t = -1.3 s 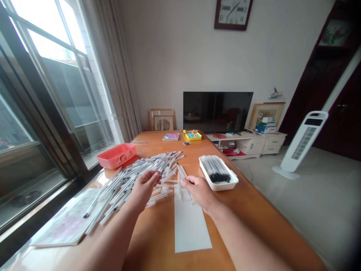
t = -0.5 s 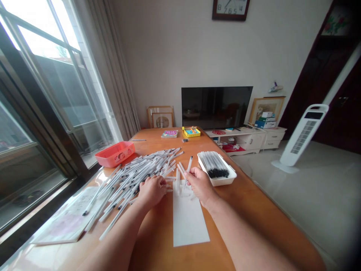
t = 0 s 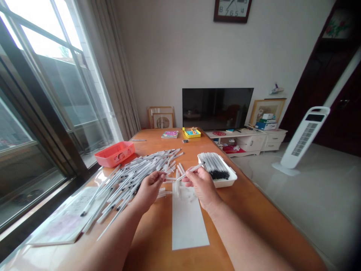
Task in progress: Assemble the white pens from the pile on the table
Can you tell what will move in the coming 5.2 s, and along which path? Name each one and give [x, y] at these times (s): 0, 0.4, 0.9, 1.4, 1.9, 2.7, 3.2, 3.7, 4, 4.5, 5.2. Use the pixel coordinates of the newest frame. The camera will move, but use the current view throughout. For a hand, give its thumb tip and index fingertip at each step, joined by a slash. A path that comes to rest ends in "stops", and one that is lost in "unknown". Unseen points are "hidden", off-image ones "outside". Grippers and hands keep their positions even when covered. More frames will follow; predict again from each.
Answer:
white pen: [188, 172] [187, 172] [185, 173] [184, 174] [185, 173] [185, 172] [183, 171] [220, 153] [222, 159] [222, 162] hidden
left hand: [165, 175]/[167, 177] [169, 176]/[170, 183] [171, 178]/[172, 185] [171, 181]/[171, 184] [172, 180]/[172, 182] [171, 179]/[171, 182] [168, 178]/[168, 179] [165, 175]/[166, 174] [163, 173]/[164, 174] [162, 173]/[163, 174] [153, 171]/[154, 171]
right hand: [187, 170]/[188, 171] [187, 169]/[187, 170] [183, 171]/[184, 172] [183, 171]/[184, 173] [183, 171]/[184, 173] [182, 172]/[183, 173] [197, 162]/[195, 165] [226, 158]/[228, 156] [229, 164]/[228, 163] [227, 167]/[227, 167] [194, 173]/[194, 174]

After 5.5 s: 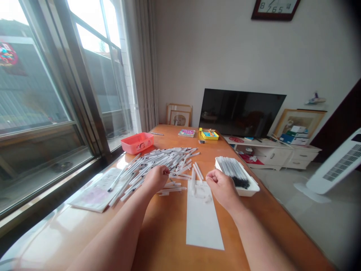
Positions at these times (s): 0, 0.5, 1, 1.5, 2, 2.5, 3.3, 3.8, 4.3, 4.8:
white pen barrel: hidden hidden hidden hidden hidden hidden hidden [167, 166] [187, 189] [186, 196]
thin ink refill: hidden hidden [177, 187] [183, 180] [193, 183] [199, 174] [201, 172] [207, 164] [212, 169] [208, 171]
left hand: [168, 175]/[170, 175] [170, 181]/[175, 181] [172, 182]/[174, 183] [178, 179]/[178, 181] [188, 183]/[190, 186] [165, 170]/[167, 169] [166, 178]/[168, 180] [174, 164]/[172, 164] [188, 173]/[188, 169] [198, 181]/[201, 182]
right hand: [209, 178]/[208, 181] [206, 179]/[205, 182] [203, 181]/[202, 184] [202, 181]/[201, 184] [195, 186]/[191, 184] [205, 181]/[202, 180] [206, 179]/[204, 178] [209, 174]/[208, 174] [212, 170]/[213, 170] [212, 169]/[210, 171]

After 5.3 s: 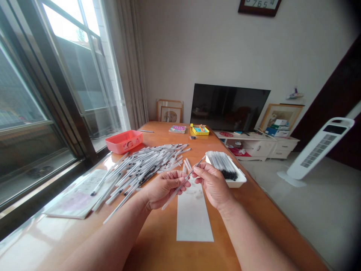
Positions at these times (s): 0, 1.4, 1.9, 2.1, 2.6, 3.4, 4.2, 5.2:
white pen barrel: [174, 193] [182, 180] [180, 182] [180, 183] [180, 182] [180, 176] stops
small black pen tip: [138, 210] [138, 210] [138, 210] [138, 210] [140, 203] [166, 166] [167, 168] [169, 169]
left hand: [186, 178]/[188, 180] [161, 166]/[160, 166] [153, 174]/[154, 175] [144, 198]/[145, 197] [145, 198]/[144, 199] [168, 166]/[169, 167] [169, 167]/[170, 169] [170, 168]/[170, 169]
right hand: [197, 168]/[195, 170] [183, 182]/[182, 185] [180, 186]/[180, 188] [180, 186]/[181, 189] [180, 186]/[181, 189] [184, 181]/[180, 180] [185, 182]/[181, 181] [183, 181]/[182, 183]

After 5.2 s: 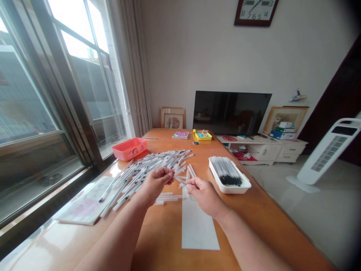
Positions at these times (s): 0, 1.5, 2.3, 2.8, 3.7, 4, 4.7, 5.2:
white pen barrel: [185, 183] [185, 179] [184, 179] [185, 185] [170, 188] [174, 193] [188, 187] [188, 187]
small black pen tip: [173, 175] [173, 171] [173, 171] [176, 168] [169, 169] [176, 175] [190, 183] [191, 185]
left hand: [175, 174]/[174, 175] [171, 167]/[174, 169] [175, 169]/[177, 173] [179, 171]/[184, 171] [170, 164]/[170, 180] [177, 169]/[177, 186] [191, 186]/[194, 196] [193, 190]/[192, 198]
right hand: [188, 186]/[187, 189] [189, 181]/[189, 187] [190, 181]/[190, 190] [187, 180]/[182, 188] [190, 178]/[187, 185] [192, 176]/[189, 183] [195, 179]/[189, 180] [194, 182]/[192, 187]

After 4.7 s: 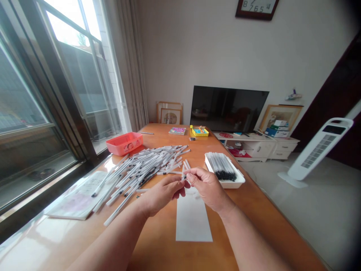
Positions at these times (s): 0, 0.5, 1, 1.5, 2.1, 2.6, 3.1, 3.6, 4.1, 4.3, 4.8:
right hand: [190, 174]/[184, 175] [188, 177]/[187, 182] [188, 177]/[190, 184] [192, 170]/[190, 177] [191, 172]/[187, 176] [190, 176]/[190, 180] [190, 172]/[187, 177] [189, 173]/[185, 178] [188, 177]/[193, 188] [186, 177]/[192, 188] [187, 175]/[189, 188]

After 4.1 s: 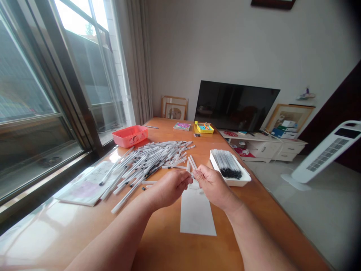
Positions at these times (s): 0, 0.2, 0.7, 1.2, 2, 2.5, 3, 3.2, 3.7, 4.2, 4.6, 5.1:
white pen barrel: [191, 175] [190, 175] [189, 171] [185, 170] [190, 170] [190, 169] [184, 165] [184, 164] [184, 164] [183, 167] [181, 170] [181, 171]
small black pen tip: [143, 188] [143, 188] [143, 188] hidden hidden hidden [163, 160] [165, 163] [167, 163] [167, 161] [171, 162] [171, 163]
left hand: [188, 181]/[190, 187] [190, 180]/[188, 187] [193, 179]/[190, 187] [159, 147]/[161, 149] [157, 191]/[160, 189] [160, 190]/[162, 190] [164, 156]/[162, 160] [166, 157]/[163, 161] [167, 158]/[164, 161] [169, 158]/[166, 161] [174, 159]/[173, 163] [175, 160]/[174, 164]
right hand: [195, 172]/[199, 182] [193, 172]/[198, 183] [194, 169]/[195, 182] [202, 163]/[202, 174] [206, 162]/[205, 172] [206, 162]/[205, 172] [204, 163]/[203, 172] [204, 162]/[202, 171] [203, 162]/[202, 171] [197, 167]/[196, 171] [186, 175]/[183, 173] [185, 176]/[181, 175]

